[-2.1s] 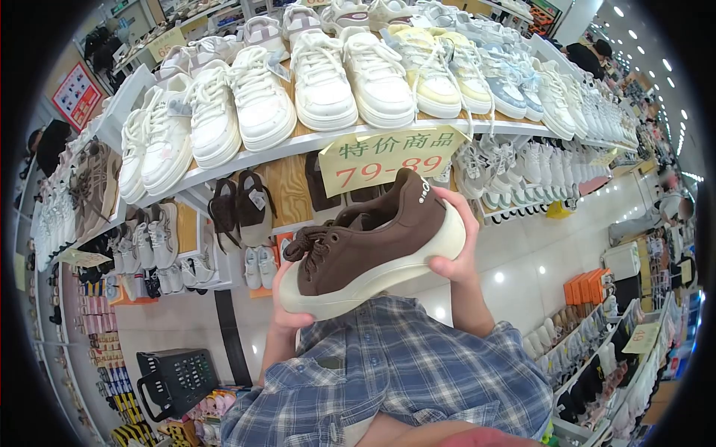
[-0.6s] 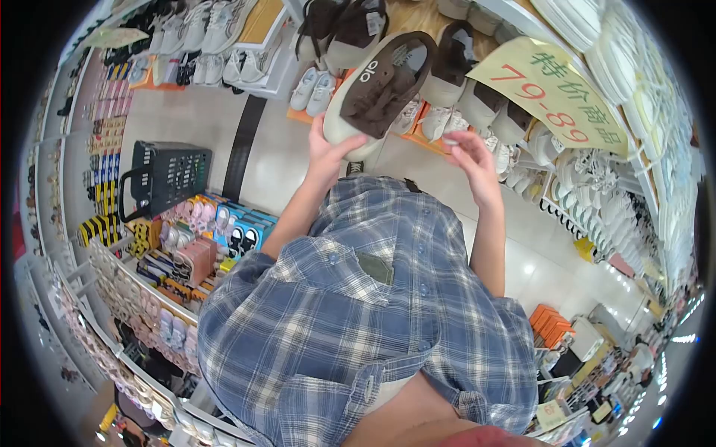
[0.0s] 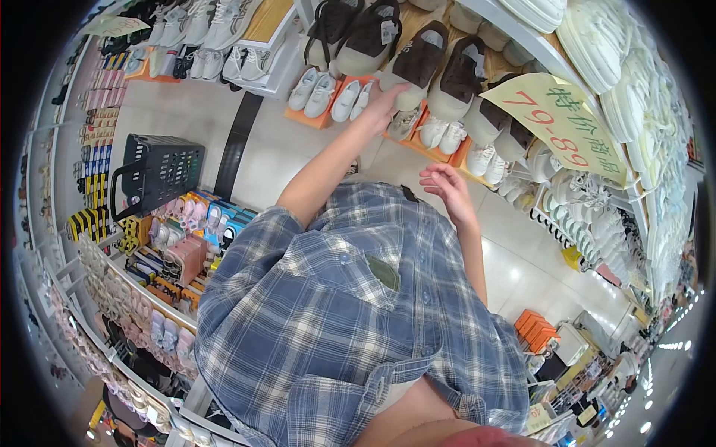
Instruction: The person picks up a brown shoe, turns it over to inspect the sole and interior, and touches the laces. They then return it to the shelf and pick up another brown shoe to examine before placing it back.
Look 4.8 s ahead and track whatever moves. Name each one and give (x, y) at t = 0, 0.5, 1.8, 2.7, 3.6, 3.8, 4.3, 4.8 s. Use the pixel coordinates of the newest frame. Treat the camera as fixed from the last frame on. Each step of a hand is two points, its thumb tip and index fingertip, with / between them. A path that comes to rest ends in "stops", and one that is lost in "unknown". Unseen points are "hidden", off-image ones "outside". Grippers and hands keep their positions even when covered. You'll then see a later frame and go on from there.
brown sneaker with cream sole: (414, 67) (434, 58) stops
brown sneaker with white price tag: (369, 39) (369, 39) (479, 196) (487, 215) (501, 208) (501, 207) (471, 173) (469, 168)
left hand: (406, 82)/(393, 78) (362, 61)/(353, 65) (426, 219)/(439, 166) (396, 244)/(448, 193) (411, 231)/(464, 212) (413, 242)/(469, 195) (487, 276)/(481, 149) (489, 269)/(472, 146)
right hand: (435, 173)/(429, 168) (440, 178)/(434, 173) (557, 284)/(592, 212) (529, 356)/(622, 293) (556, 350)/(626, 275) (574, 333)/(627, 272) (549, 288)/(613, 276) (551, 282)/(614, 255)

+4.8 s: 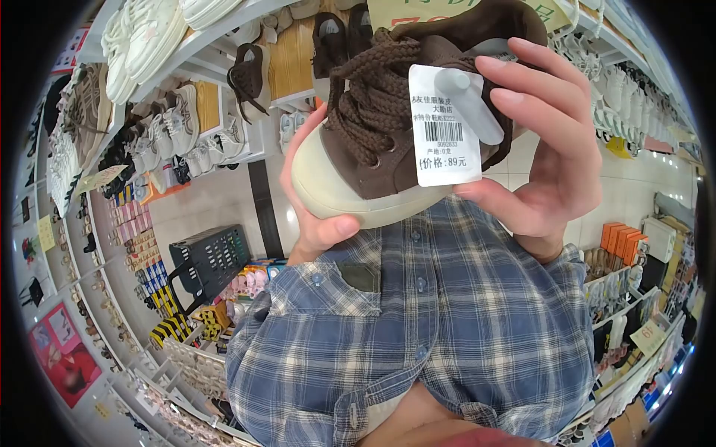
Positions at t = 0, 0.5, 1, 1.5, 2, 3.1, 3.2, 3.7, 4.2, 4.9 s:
brown sneaker with white price tag: (408, 121) (405, 132) (428, 150) (433, 154) (440, 160) (463, 153) (453, 160) (406, 139) (416, 138) (450, 149)
left hand: (352, 217)/(322, 113) (352, 225)/(320, 110) (353, 270)/(336, 112) unknown
right hand: (453, 186)/(502, 78) (452, 162)/(464, 91) (495, 176)/(535, 99) (506, 186)/(561, 120) (526, 261)/(571, 119) (548, 198)/(578, 214) (536, 225)/(569, 220) (479, 185)/(481, 132) (492, 168)/(505, 155) (474, 134)/(488, 13)

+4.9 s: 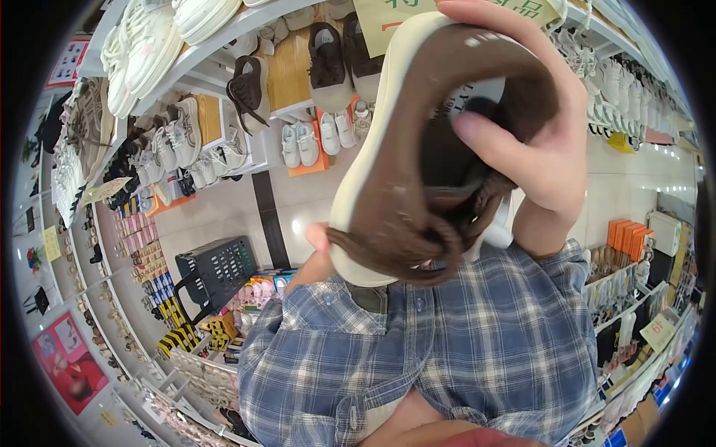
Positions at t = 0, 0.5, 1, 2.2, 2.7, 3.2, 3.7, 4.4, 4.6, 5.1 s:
brown sneaker with white price tag: (436, 151) (423, 146) (421, 155) (403, 135) (386, 184) (391, 144) (380, 116) (306, 138) (297, 141) (265, 115)
left hand: (360, 280)/(389, 182) (354, 271)/(386, 174) (324, 261)/(359, 157) (280, 204)/(297, 130) (289, 147)/(315, 119) (299, 199)/(294, 114) (280, 192)/(293, 115) (245, 202)/(248, 148) (250, 200)/(270, 160) (269, 144)/(257, 135)
right hand: (457, 134)/(463, 10) (437, 92)/(437, 20) (499, 189)/(466, 3) (477, 177)/(491, 51) (410, 254)/(397, 161) (500, 172)/(471, 78) (476, 154)/(490, 23) (345, 141)/(363, 48) (298, 147)/(291, 67) (321, 109)/(324, 99)

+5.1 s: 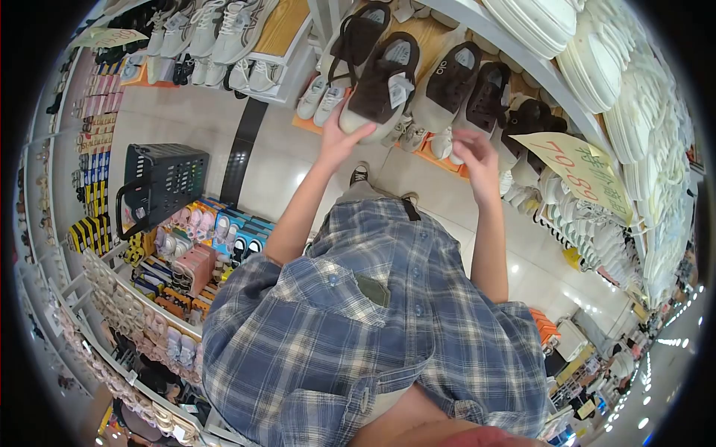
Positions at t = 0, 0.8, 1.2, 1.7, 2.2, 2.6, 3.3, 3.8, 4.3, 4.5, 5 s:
brown sneaker with white price tag: (380, 87) (402, 58) stops
brown sneaker with cream sole and loose laces: (355, 42) (356, 44) (345, 44) (404, 147) (553, 322) (571, 339) (607, 324) (605, 339) (613, 345) (615, 341) (628, 330)
left hand: (375, 126)/(355, 98) (350, 77)/(320, 72) (330, 68)/(322, 67) (311, 153)/(337, 131) (541, 277)/(539, 273) (573, 329)/(582, 299) (607, 300)/(605, 287) (607, 316)/(603, 313) (609, 339)/(622, 337) (611, 336)/(624, 332) (629, 323)/(628, 313)
right hand: (455, 145)/(458, 134) (440, 180)/(437, 172) (435, 192)/(431, 184) (505, 256)/(525, 218) (553, 361)/(574, 339) (561, 361)/(575, 354) (608, 335)/(616, 341) (608, 350)/(612, 352) (609, 352)/(610, 353) (611, 347)/(612, 349) (625, 337)/(627, 336)

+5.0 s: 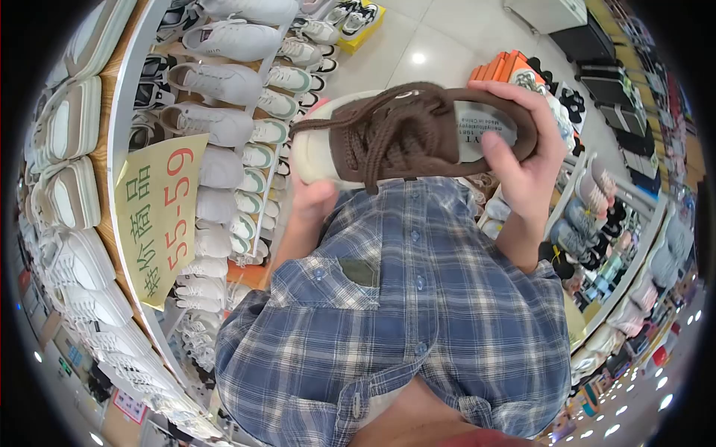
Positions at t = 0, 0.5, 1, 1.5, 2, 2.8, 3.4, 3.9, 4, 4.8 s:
brown sneaker with cream sole and loose laces: (412, 136) (408, 70) (472, 69) (412, 282) (375, 384) (289, 414) (292, 423) (272, 415) (267, 418) (261, 419)
left hand: (332, 185)/(326, 105) (364, 129)/(366, 87) (490, 135)/(430, 91) unknown
right hand: (487, 131)/(493, 86) (498, 68)/outside (543, 56)/outside (455, 245)/(388, 209) (378, 384)/(334, 369) (263, 421)/(260, 418) (278, 418)/(278, 420) (257, 407)/(259, 409) (254, 413)/(256, 415) (250, 413)/(250, 413)

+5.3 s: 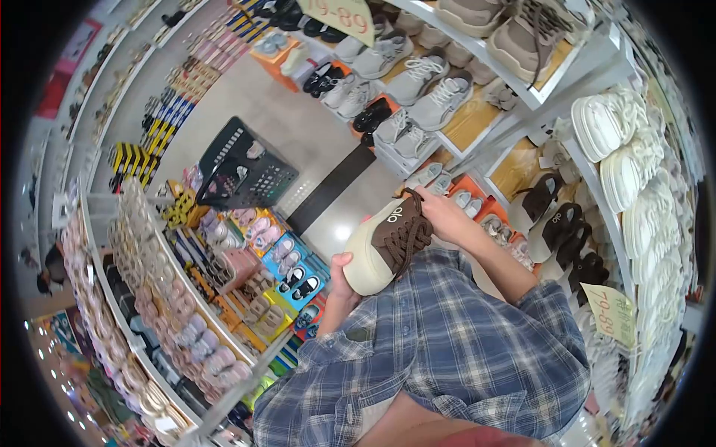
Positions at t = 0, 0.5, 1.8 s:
brown sneaker with cream sole and loose laces: (386, 244) (463, 191) (517, 177)
left hand: (348, 254)/(370, 221) (434, 175)/(454, 168) (493, 169)/(490, 166)
right hand: (428, 215)/(422, 208) (497, 187)/(499, 182) (497, 187)/(521, 198)

